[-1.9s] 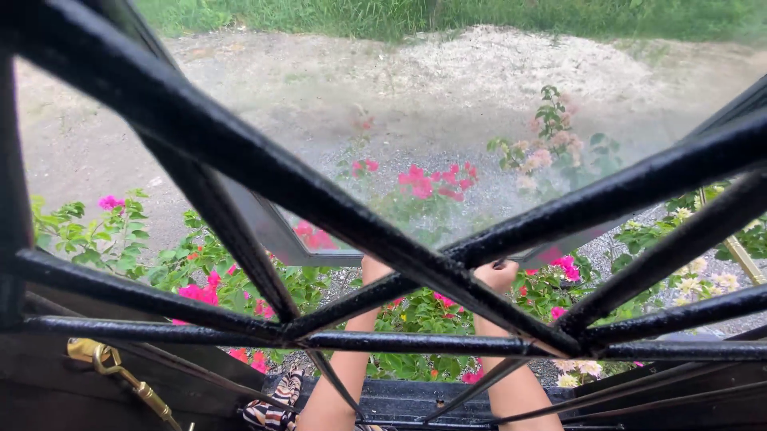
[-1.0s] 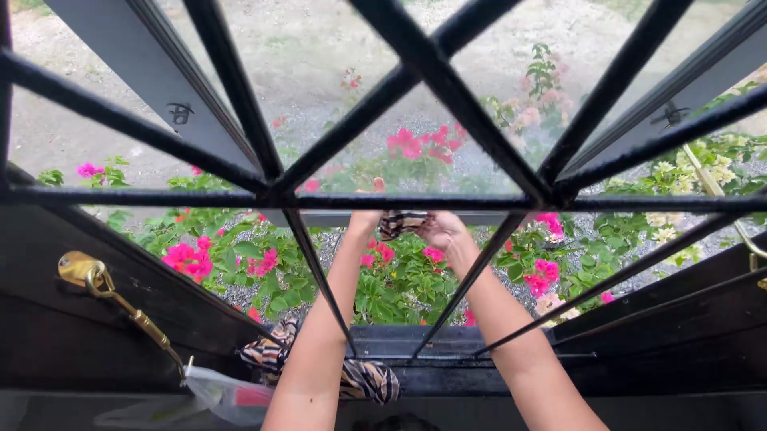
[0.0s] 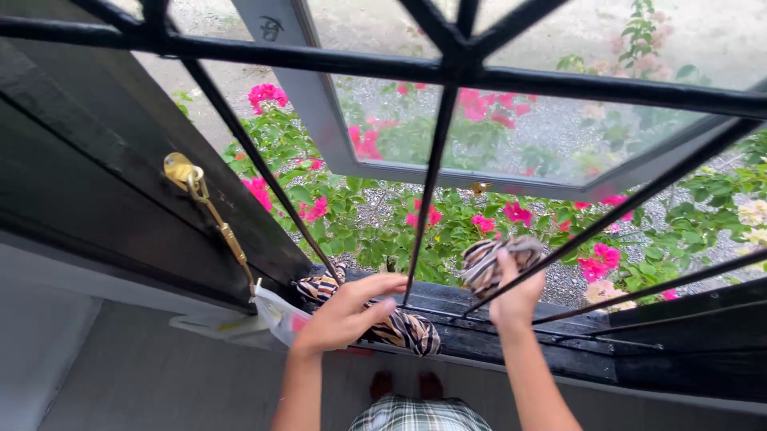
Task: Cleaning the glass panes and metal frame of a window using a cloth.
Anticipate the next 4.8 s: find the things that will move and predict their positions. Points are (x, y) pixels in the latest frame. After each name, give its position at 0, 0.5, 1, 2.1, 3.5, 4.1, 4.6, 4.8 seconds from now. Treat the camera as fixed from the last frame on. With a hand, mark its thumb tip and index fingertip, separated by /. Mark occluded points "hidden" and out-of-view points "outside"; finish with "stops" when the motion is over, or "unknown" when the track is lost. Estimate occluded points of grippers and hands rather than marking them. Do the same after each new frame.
striped cloth: (496, 263) (392, 187) (385, 175) (436, 189) (355, 173) (359, 174) (371, 181) (363, 185)
left hand: (386, 295)/(401, 278) (342, 197)/(333, 186) (353, 145)/(309, 122) (343, 172)/(319, 129) (335, 180)/(315, 129) (331, 181)/(312, 130) (327, 184)/(312, 129) (328, 186)/(311, 129)
right hand: (499, 249)/(515, 246) (377, 193)/(374, 173) (396, 184)/(382, 164) (434, 179)/(446, 167) (352, 166)/(355, 147) (363, 186)/(356, 158) (371, 176)/(372, 161) (357, 179)/(361, 169)

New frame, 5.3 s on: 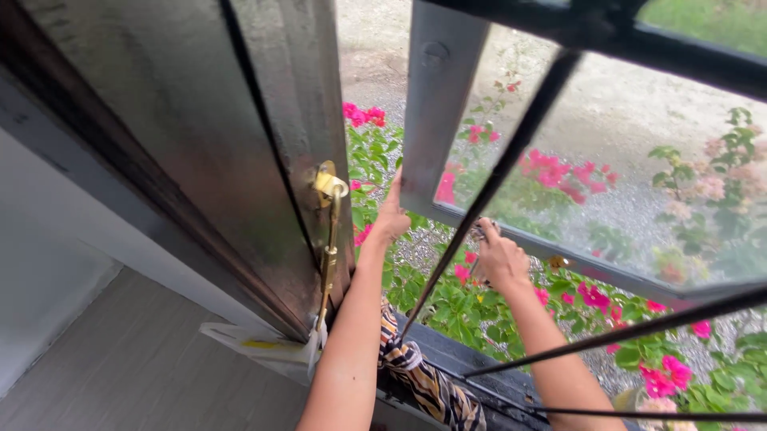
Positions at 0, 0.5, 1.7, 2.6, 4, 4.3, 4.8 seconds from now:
striped cloth: (482, 243) (575, 281) (650, 295) (642, 288) outside outside outside
dark tiger-striped cloth: (423, 380) (423, 380) (423, 380) (423, 380) (418, 381) (387, 405) (266, 416)
left hand: (403, 220)/(404, 162) (416, 214)/(414, 170) (451, 253)/(487, 244) (450, 250)/(494, 242) (381, 391)/(382, 373) outside outside
right hand: (476, 246)/(477, 220) (586, 273)/(594, 261) (683, 295)/(658, 283) (714, 285)/(704, 275) outside outside outside

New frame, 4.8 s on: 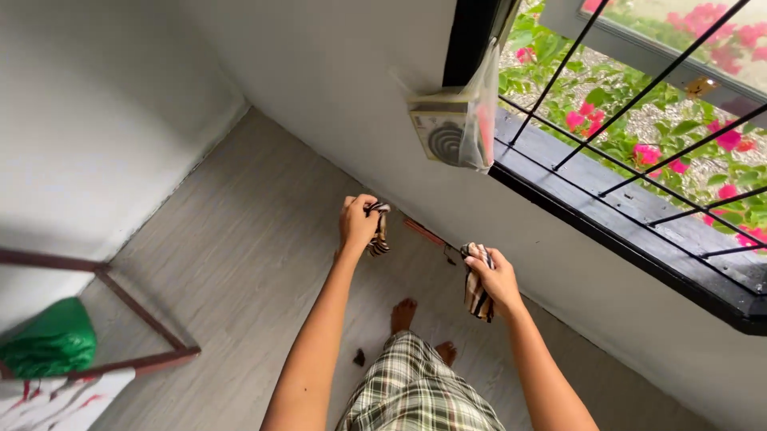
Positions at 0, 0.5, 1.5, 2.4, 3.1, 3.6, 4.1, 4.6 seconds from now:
striped cloth: (478, 285) (497, 241) (546, 117) (475, 206) (237, 288) (76, 342) (140, 309) (150, 269)
dark tiger-striped cloth: (376, 227) (357, 222) stops
clear plastic bag with box: (457, 127) (456, 142) (497, 142) (457, 234) (176, 324) (18, 382) (36, 339) outside
left hand: (377, 210)/(375, 201) (460, 150)/(456, 136) (523, 82)/(536, 40) (425, 195)/(420, 182) (198, 325)/(166, 320) (161, 367)/(116, 388) (175, 383)/(137, 403) (183, 319)/(154, 323)
right hand: (469, 260)/(475, 254) (517, 203)/(508, 208) (542, 78)/(535, 81) (440, 188)/(433, 189) (200, 290)/(194, 284) (29, 346)/(11, 353) (104, 329)/(86, 325) (130, 249)/(108, 282)

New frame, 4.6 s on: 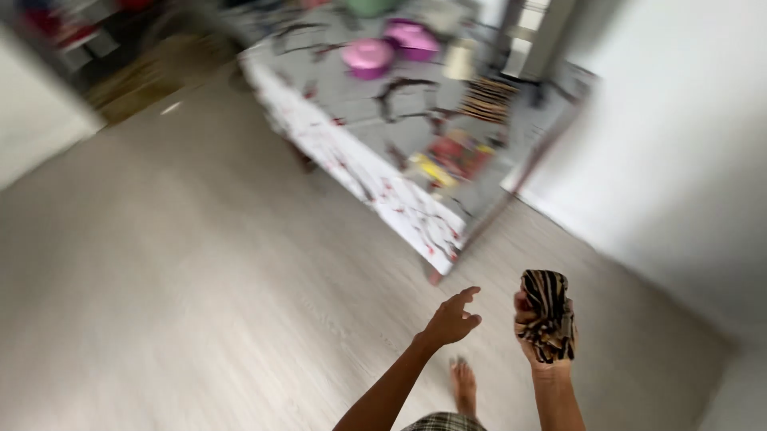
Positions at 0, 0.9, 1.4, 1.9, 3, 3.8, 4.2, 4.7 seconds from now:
striped cloth: (545, 315) outside outside outside outside outside outside outside
left hand: (479, 319)/(478, 287) outside outside outside outside outside outside outside
right hand: (569, 298)/(535, 278) outside outside outside outside outside outside outside

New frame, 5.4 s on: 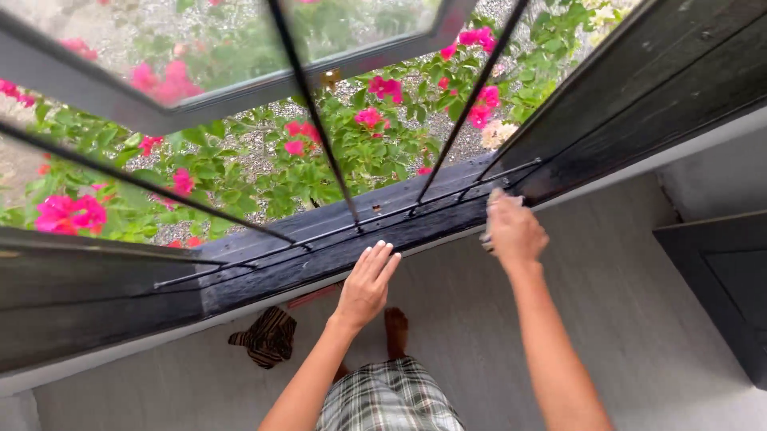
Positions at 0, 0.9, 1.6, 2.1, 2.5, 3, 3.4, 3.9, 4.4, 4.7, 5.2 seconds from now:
striped cloth: (493, 227) (468, 236) (425, 214) (477, 224) (505, 207) (499, 217) (402, 253) (398, 243) (385, 235) (283, 296) (260, 303)
left hand: (381, 275)/(396, 254) (415, 265)/(431, 247) (375, 266)/(384, 251) (346, 292)/(352, 278) (362, 286)/(371, 274) (390, 275)/(399, 263) (351, 284)/(355, 274) (335, 298)/(338, 296) (330, 302)/(334, 297) (276, 330)/(275, 323) (207, 392)/(207, 381)
right hand: (487, 207)/(489, 205) (463, 212)/(464, 217) (415, 228)/(429, 203) (485, 203)/(486, 193) (500, 197)/(500, 193) (499, 192)/(498, 186) (390, 231)/(383, 225) (403, 216)/(395, 217) (381, 210)/(384, 196) (283, 312)/(272, 292) (249, 323)/(246, 304)

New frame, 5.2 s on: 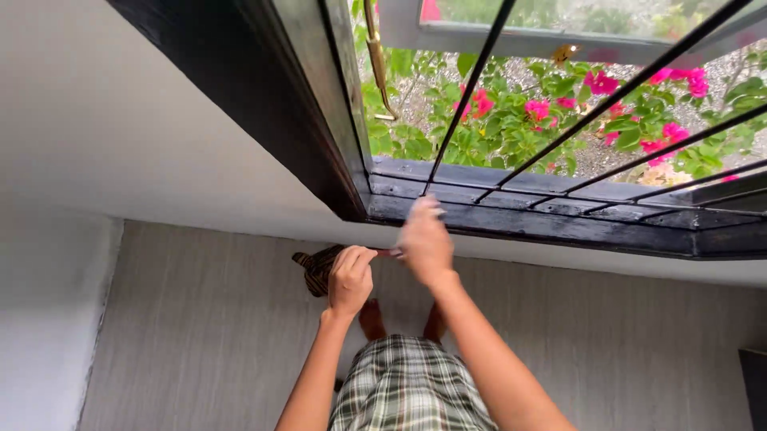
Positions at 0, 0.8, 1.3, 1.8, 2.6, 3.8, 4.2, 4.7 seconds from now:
striped cloth: (429, 215) (392, 253) (408, 174) (420, 157) (401, 176) (464, 191) (414, 168) (449, 171)
left hand: (364, 260)/(372, 251) (364, 262)/(371, 259) (381, 259)/(390, 241) (379, 258)/(386, 227) (374, 256)/(385, 226) (383, 258)/(392, 246) (407, 248)/(422, 224) (410, 239)/(425, 220)
right hand: (413, 226)/(416, 210) (387, 231)/(386, 231) (402, 186)/(399, 180) (411, 167)/(417, 162) (389, 197)/(389, 187) (460, 210)/(453, 194) (402, 176)/(395, 159) (457, 176)/(454, 170)

